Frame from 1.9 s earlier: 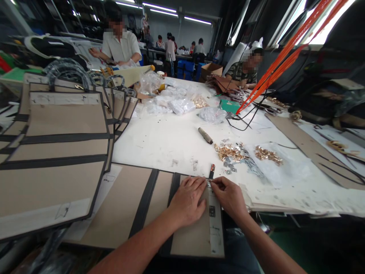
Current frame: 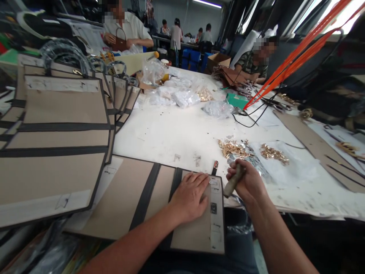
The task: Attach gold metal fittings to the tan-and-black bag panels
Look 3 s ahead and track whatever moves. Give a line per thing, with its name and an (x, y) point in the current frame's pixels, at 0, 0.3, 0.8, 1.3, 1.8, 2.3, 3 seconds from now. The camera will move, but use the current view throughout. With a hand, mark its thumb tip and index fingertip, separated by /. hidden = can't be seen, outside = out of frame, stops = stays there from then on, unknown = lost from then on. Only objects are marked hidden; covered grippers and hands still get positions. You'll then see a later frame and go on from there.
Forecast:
olive-handled hand tool: (234, 181) (240, 176) (224, 173) (224, 172) (229, 178) (243, 196) (237, 195)
left hand: (208, 198)/(212, 180) (208, 198)/(213, 180) (208, 198)/(212, 179) (208, 199)/(209, 179) (209, 200)/(210, 180) (207, 254)/(217, 215) (212, 251)/(218, 209)
right hand: (240, 157)/(240, 164) (249, 155)/(249, 171) (219, 159)/(225, 174) (217, 162)/(224, 176) (220, 165)/(225, 178) (233, 174)/(239, 188) (244, 178)/(245, 190)

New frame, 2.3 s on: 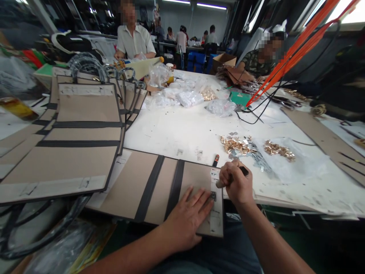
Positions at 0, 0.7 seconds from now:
right hand: (226, 162)/(232, 175) (238, 167)/(240, 178)

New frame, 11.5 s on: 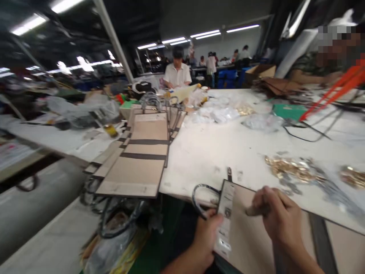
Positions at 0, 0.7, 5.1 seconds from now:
tan-and-black bag panel: (325, 247) (340, 261) (298, 229)
olive-handled hand tool: (262, 209) (249, 206) hidden
left hand: (223, 214)/(224, 217) (228, 213)/(227, 216) (231, 204)/(232, 188)
right hand: (268, 192)/(266, 207) (261, 188)/(261, 207) unknown

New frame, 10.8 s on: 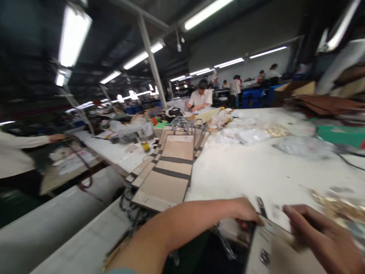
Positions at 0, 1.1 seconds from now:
tan-and-black bag panel: (305, 263) outside
olive-handled hand tool: (302, 242) (275, 200)
small metal backing plate: (285, 209) (265, 221)
left hand: (266, 231)/(256, 226) (261, 216)/(254, 218)
right hand: (286, 213)/(292, 232) (262, 185)/(272, 205)

